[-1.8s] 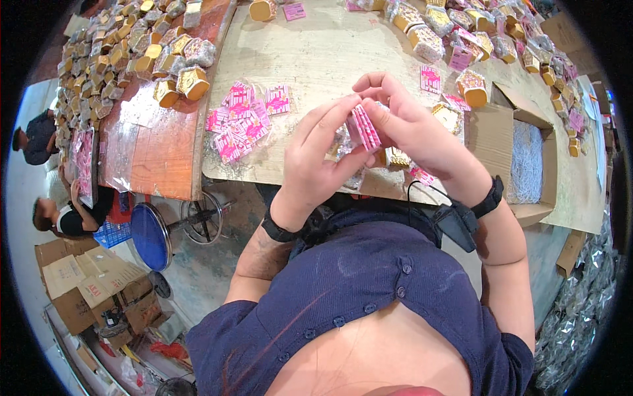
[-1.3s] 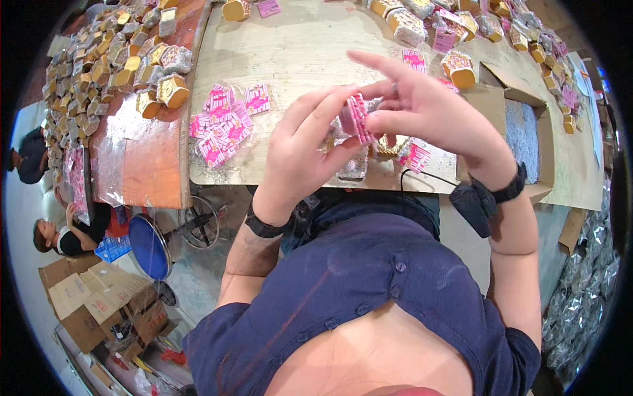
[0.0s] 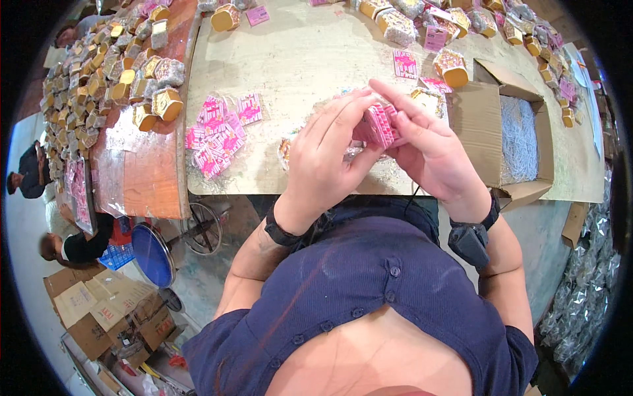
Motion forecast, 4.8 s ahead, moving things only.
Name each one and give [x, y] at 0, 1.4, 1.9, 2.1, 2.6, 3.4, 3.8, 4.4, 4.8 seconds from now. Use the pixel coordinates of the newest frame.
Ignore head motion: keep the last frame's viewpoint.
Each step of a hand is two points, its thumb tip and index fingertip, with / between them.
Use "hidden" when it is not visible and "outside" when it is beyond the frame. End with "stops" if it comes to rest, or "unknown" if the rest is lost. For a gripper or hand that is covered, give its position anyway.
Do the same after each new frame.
bunch of wrapped gold house ornaments with pink tags: [364, 137] [372, 143] [382, 149] [385, 152] [399, 156] [399, 158] [396, 157] [396, 155] [384, 173]
thin translucent tie string: hidden hidden hidden hidden hidden [530, 149] [545, 136] [462, 111] [388, 150]
left hand: [373, 145]/[371, 100] [380, 141]/[357, 85] [387, 141]/[389, 91] [388, 143]/[388, 94] [389, 159]/[398, 130] [379, 177]/[381, 151] [376, 172]/[381, 148] [382, 165]/[383, 132] [375, 172]/[364, 133]
right hand: [399, 113]/[370, 87] [447, 97]/[449, 77] [409, 124]/[400, 114] [408, 135]/[392, 121] [518, 112]/[522, 107] [534, 151]/[533, 145] [553, 143]/[544, 127] [473, 125]/[465, 100] [398, 156]/[392, 133]

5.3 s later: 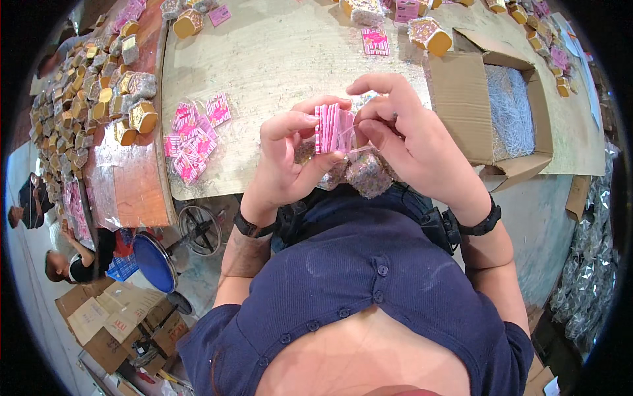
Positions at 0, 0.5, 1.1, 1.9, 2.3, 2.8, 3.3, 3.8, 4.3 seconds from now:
thin translucent tie string: [353, 129] [354, 125] [360, 124] hidden hidden hidden hidden hidden [369, 94]
left hand: [343, 155]/[316, 114] [346, 158]/[321, 117] [349, 157]/[323, 112] [351, 159]/[324, 108] [351, 160]/[329, 108] [364, 162]/[357, 87] [350, 141]/[353, 125] [352, 133]/[354, 130] [336, 112]/[345, 121]
right hand: [368, 129]/[354, 93] [369, 127]/[357, 86] [373, 125]/[363, 82] [378, 134]/[352, 92] [372, 135]/[344, 100] [387, 140]/[370, 134] [388, 130]/[371, 122] [376, 137]/[364, 123] [384, 82]/[365, 67]

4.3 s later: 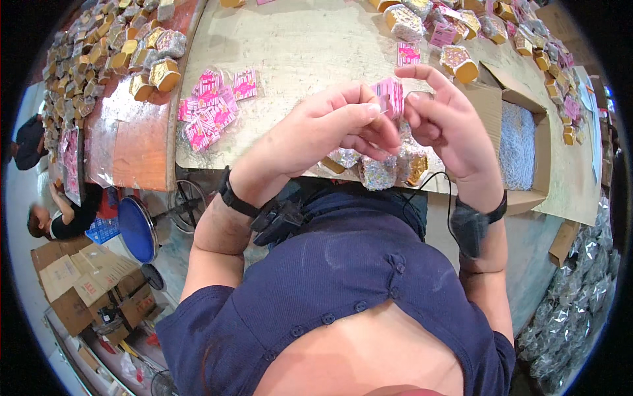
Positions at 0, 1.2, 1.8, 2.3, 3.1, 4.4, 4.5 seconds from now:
bunch of wrapped gold house ornaments with pink tags: [381, 150] [396, 117] [377, 126] [354, 129] [362, 131] [368, 127] [369, 127]
thin translucent tie string: [404, 101] [411, 82] [374, 76] [333, 73] [354, 76] hidden hidden
left hand: [373, 109]/[377, 119] [375, 99]/[378, 110] [355, 76]/[362, 90] [284, 35]/[305, 46] [342, 94]/[341, 82] [334, 96]/[340, 92] [336, 99]/[341, 98]
right hand: [418, 94]/[402, 76] [459, 8]/outside [387, 57]/[382, 35] [353, 79]/[335, 58] [364, 80]/[358, 71] [387, 64]/[385, 42] [386, 64]/[384, 43]

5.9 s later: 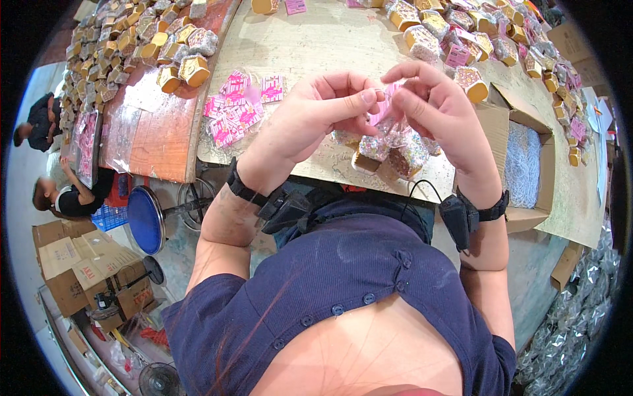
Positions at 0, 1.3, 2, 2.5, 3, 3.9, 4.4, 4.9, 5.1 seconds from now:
bunch of wrapped gold house ornaments with pink tags: [392, 142] [386, 145] [384, 137] [395, 130] hidden [566, 129] stops
thin translucent tie string: [386, 97] [395, 135] [378, 106] [468, 85] hidden hidden hidden hidden hidden
wrapped gold house ornament with pink tag: [422, 43] [422, 43] [422, 43] [422, 43] [422, 43] [422, 43] [422, 43] [422, 43] [393, 47]
left hand: [369, 95]/[378, 99] [376, 132]/[389, 97] [345, 93]/[345, 76] [227, 370]/[252, 375] [220, 373]/[240, 376] [207, 371]/[231, 375] [225, 385]/[250, 387] [249, 385]/[271, 383] [328, 379]/[363, 375]
right hand: [394, 93]/[387, 82] [395, 126]/[392, 123] [405, 126]/[399, 114] [475, 83]/[468, 77] unknown

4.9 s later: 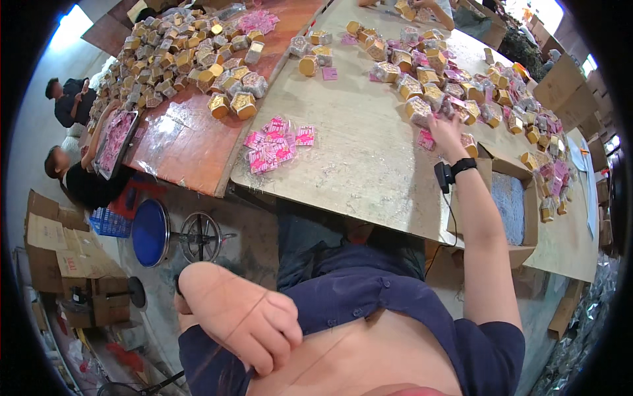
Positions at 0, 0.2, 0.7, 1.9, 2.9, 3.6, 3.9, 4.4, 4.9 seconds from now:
wrapped gold house ornament with pink tag: [468, 146] [454, 146] [449, 161] [449, 157] stops
wrapped gold house ornament with pink tag: [418, 111] [398, 116] [381, 125] stops
left hand: [251, 368]/[276, 371] [340, 366]/[376, 361] [416, 381]/[420, 372] [418, 313]/[421, 307] [434, 327]/[434, 318] [293, 295]/[305, 295] [272, 293]/[285, 293] [280, 299]/[289, 297] [283, 305]/[291, 304]
right hand: [426, 118]/[436, 110] [409, 137]/[415, 128] [406, 175]/[408, 155] [410, 177]/[411, 158] [423, 160]/[418, 157] [421, 162]/[419, 160] [440, 177]/[443, 174] [466, 328]/[446, 336] [470, 350]/[454, 351]

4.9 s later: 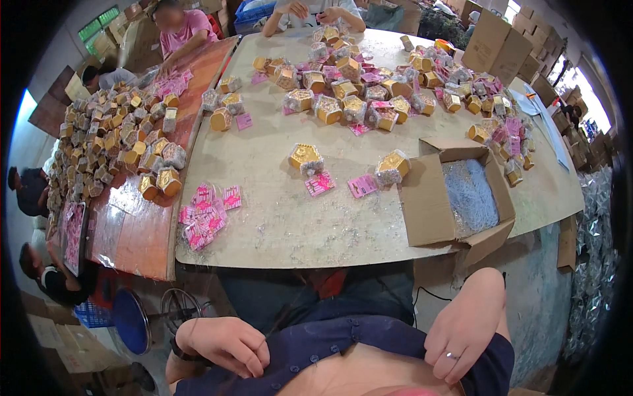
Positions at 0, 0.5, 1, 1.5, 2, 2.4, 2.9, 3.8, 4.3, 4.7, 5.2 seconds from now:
wrapped gold house ornament with pink tag: [393, 167] [393, 167] [393, 167] [386, 157] [372, 169] hidden hidden [318, 190] [317, 190] [318, 188] [325, 179]
wrapped gold house ornament with pink tag: [306, 158] [306, 158] [306, 158] [309, 154] [306, 152] [300, 158] [302, 157] [305, 163] [305, 166] [315, 177] [310, 178]
left hand: [251, 378]/[259, 375] [266, 303]/[268, 300] [294, 140]/[299, 141] [317, 196]/[310, 183] [331, 187]/[332, 162] [333, 191]/[328, 156] [333, 191]/[330, 155] [301, 159]/[303, 139] [308, 162]/[307, 147] [307, 160]/[313, 145] [318, 173]/[310, 142]
right hand: [465, 373]/[446, 379] [414, 278]/[398, 286] [362, 199]/[358, 189] [363, 194]/[366, 175] [339, 168]/[345, 155] [342, 168]/[336, 157] [334, 162]/[324, 160] [333, 149]/[314, 156] [335, 151]/[315, 158] [331, 151]/[317, 156] [330, 129]/[335, 130]

